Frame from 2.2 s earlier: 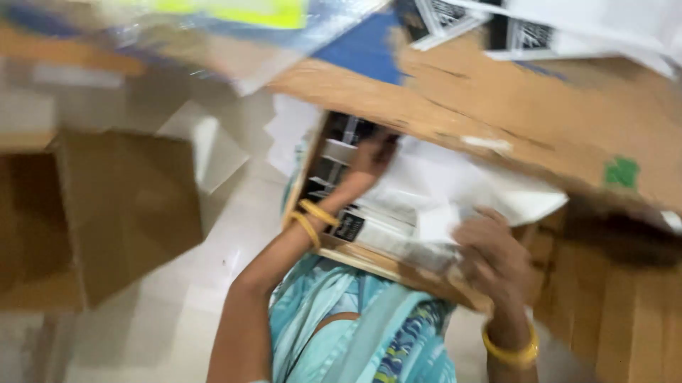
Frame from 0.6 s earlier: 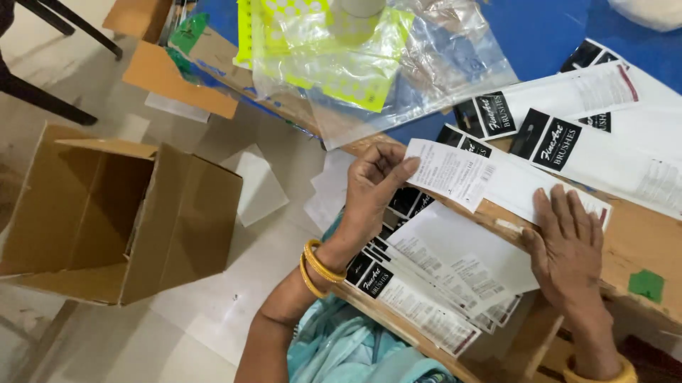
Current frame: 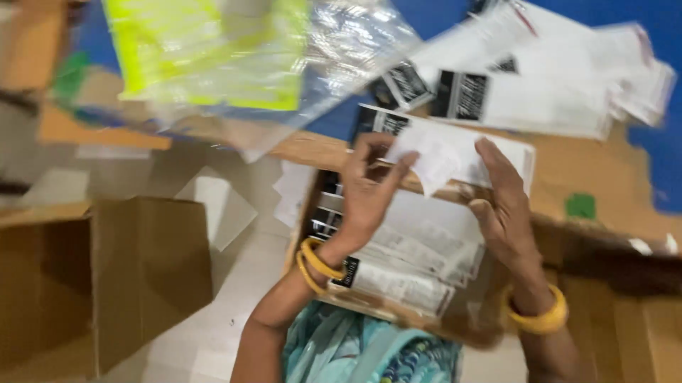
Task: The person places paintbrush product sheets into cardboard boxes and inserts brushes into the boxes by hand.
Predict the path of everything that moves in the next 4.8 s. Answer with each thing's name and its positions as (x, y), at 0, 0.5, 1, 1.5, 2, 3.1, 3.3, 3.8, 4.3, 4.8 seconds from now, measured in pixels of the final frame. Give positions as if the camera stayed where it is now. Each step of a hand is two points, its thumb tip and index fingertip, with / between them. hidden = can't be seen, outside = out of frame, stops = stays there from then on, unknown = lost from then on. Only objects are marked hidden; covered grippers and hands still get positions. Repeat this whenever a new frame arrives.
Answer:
white label backing sheet: (426, 232) (426, 232) (426, 232) (426, 232) (426, 232) (426, 232) (432, 218) (387, 207) (385, 209) (391, 205)
FineArt brush pouch: (445, 149) (446, 144) (436, 154) (431, 155) (431, 155) (377, 280) stops
small white printed label: (428, 156) (454, 167) (425, 159) (425, 157) (429, 157) (381, 284) (376, 282) stops
left hand: (418, 159)/(402, 148) (438, 162)/(428, 155) (412, 149)/(392, 121) (407, 145)/(387, 120) (408, 144)/(388, 118) (356, 197)/(357, 191) (424, 223)/(432, 209) (438, 224)/(421, 217) (429, 218)/(414, 213) (430, 202)/(426, 194)
right hand: (464, 197)/(477, 149) (488, 180)/(497, 178) (464, 163)/(474, 163) (461, 160)/(468, 161) (459, 161)/(466, 162) (435, 289)/(440, 252) (453, 252)/(471, 237) (427, 252)/(436, 239) (428, 239)/(433, 229) (429, 230)/(435, 224)

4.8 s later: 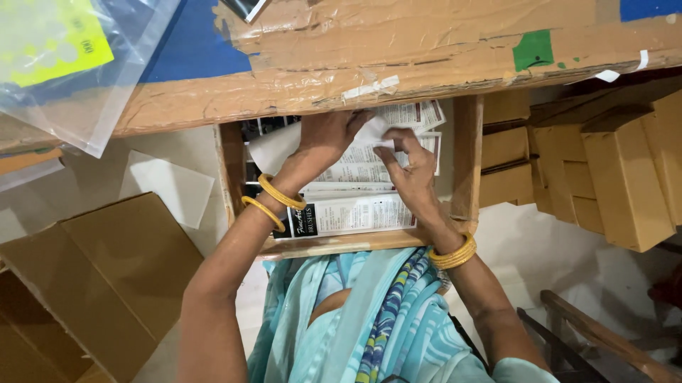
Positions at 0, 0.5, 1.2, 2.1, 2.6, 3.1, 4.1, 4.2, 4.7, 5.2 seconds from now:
white label backing sheet: (314, 147) (315, 149) (356, 155) stops
FineArt brush pouch: outside outside outside (410, 15) (394, 42) (390, 33) (393, 33) (377, 42) (374, 46) (365, 50)
small white printed label: (373, 133) (375, 133) (413, 191) (332, 125) (360, 63) (372, 42) (410, 56) (398, 56) (380, 42) (371, 48)
left hand: (371, 116)/(365, 107) (375, 111)/(368, 96) (385, 172)/(397, 164) (303, 132)/(292, 128) (337, 75)/(324, 72) (350, 52)/(339, 55) (352, 68)/(337, 60) (346, 61)/(332, 53) (341, 50)/(312, 26) (332, 54)/(295, 24)
right hand: (379, 151)/(383, 140) (379, 160)/(377, 158) (446, 193)/(457, 190) (415, 65)/outside (399, 84)/(415, 8) (409, 85)/outside (445, 69)/(458, 63) (441, 62)/(454, 56) (421, 38)/(427, 33) (410, 43)/(417, 39)

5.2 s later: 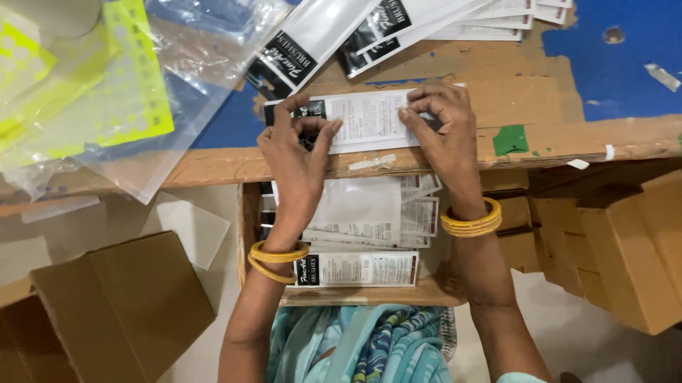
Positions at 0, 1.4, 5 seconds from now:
FineArt brush pouch: (364, 120) (378, 115) hidden
left hand: (337, 122)/(308, 99) (336, 139)/(323, 93) (345, 91)/(342, 67)
right hand: (402, 115)/(408, 112) (362, 169)/(399, 90) unknown

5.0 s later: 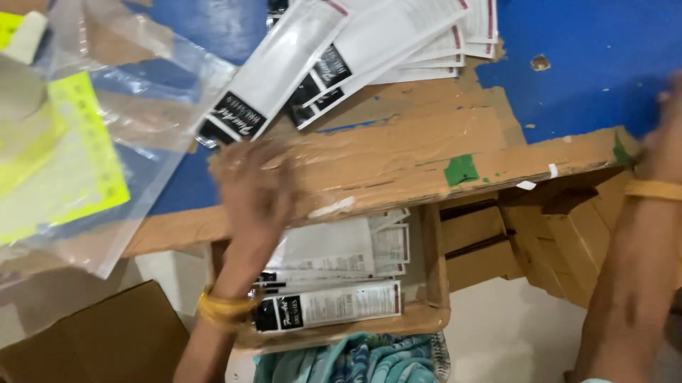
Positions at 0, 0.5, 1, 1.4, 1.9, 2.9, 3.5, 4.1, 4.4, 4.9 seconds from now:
white label backing sheet: (320, 247) (320, 247) (304, 237) (335, 223) (331, 227) (324, 233) (290, 240) (305, 255) stops
FineArt brush pouch: (378, 51) (376, 87) (374, 116) (372, 137) (372, 137) (372, 137) (372, 137) (319, 159) (305, 174) (302, 178)
small white printed label: hidden hidden hidden hidden hidden hidden (336, 265) (306, 254) (305, 198) (311, 184)
left hand: (283, 164)/(275, 146) (244, 231)/(235, 212) (263, 258)/(248, 248) (279, 225)/(272, 215) (265, 257)/(271, 255) (266, 248)/(271, 249) (261, 255)/(243, 236) (275, 261)/(269, 257) (273, 217)/(268, 217) (275, 202)/(249, 187)

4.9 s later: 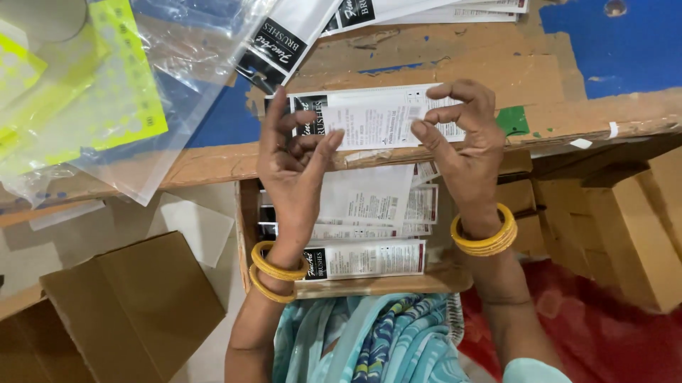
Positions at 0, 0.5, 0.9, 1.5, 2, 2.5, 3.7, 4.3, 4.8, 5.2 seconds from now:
white label backing sheet: (360, 197) (360, 197) (360, 197) (360, 197) (360, 197) (360, 197) (310, 202) (331, 199) (350, 210) (350, 210)
FineArt brush pouch: (364, 117) (365, 121) (363, 122) (362, 124) (362, 121) (351, 244) (346, 256) stops
FineArt brush pouch: (288, 37) (288, 37) (288, 37) (288, 37) (288, 37) (288, 37) (288, 37) (288, 37) (288, 37) (281, 8)
small white printed label: (373, 126) (369, 120) (364, 121) (361, 123) (351, 122) (359, 241) (350, 255) stops
small white printed label: hidden hidden hidden hidden hidden hidden hidden (337, 257) (486, 196) (467, 202)
left hand: (333, 138)/(309, 118) (334, 130)/(282, 94) (331, 132)/(281, 97) (331, 131)/(284, 96) (349, 139)/(304, 90) (246, 207)/(231, 197) (369, 189)/(363, 180) (380, 151)/(387, 135) (392, 107)/(388, 58) (272, 41)/outside
right hand: (411, 128)/(421, 125) (398, 120)/(407, 117) (395, 123)/(405, 118) (395, 122)/(403, 119) (355, 140)/(397, 82) (412, 241)/(392, 215) (372, 210)/(371, 203) (359, 287)/(354, 282) (526, 228)/(531, 229) (508, 224)/(515, 224)

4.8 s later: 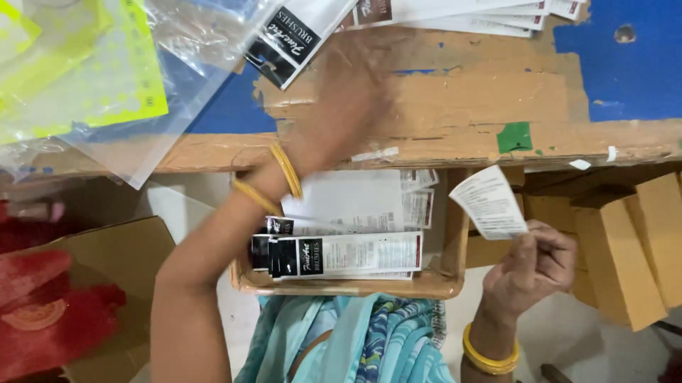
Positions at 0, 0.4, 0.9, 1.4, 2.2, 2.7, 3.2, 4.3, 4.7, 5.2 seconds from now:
FineArt brush pouch: (298, 34) (305, 0) (395, 117) (395, 117) (384, 119) (382, 120) (382, 118) (377, 119) (363, 239) (341, 257)
small white printed label: (490, 204) (470, 209) (432, 186) (410, 178) (393, 120) (389, 118) (390, 118) (371, 117) (372, 236) (349, 257)
left hand: (405, 109)/(408, 60) (291, 32)/outside (389, 215)/(381, 150) (367, 178)/(360, 154) (360, 128)/(332, 84) (356, 124)/(329, 83) (354, 123)/(329, 80) (317, 132)/(322, 104) (262, 218)/(262, 203) (278, 220)/(271, 199)
right hand: (528, 239)/(532, 240) (509, 233)/(516, 235) (473, 201)/(487, 202) (438, 172)/(475, 125) (421, 120)/(429, 118) (416, 120)/(427, 120) (414, 120)/(426, 122) (357, 167)/(386, 84) (396, 244)/(385, 216) (357, 279)/(359, 237)

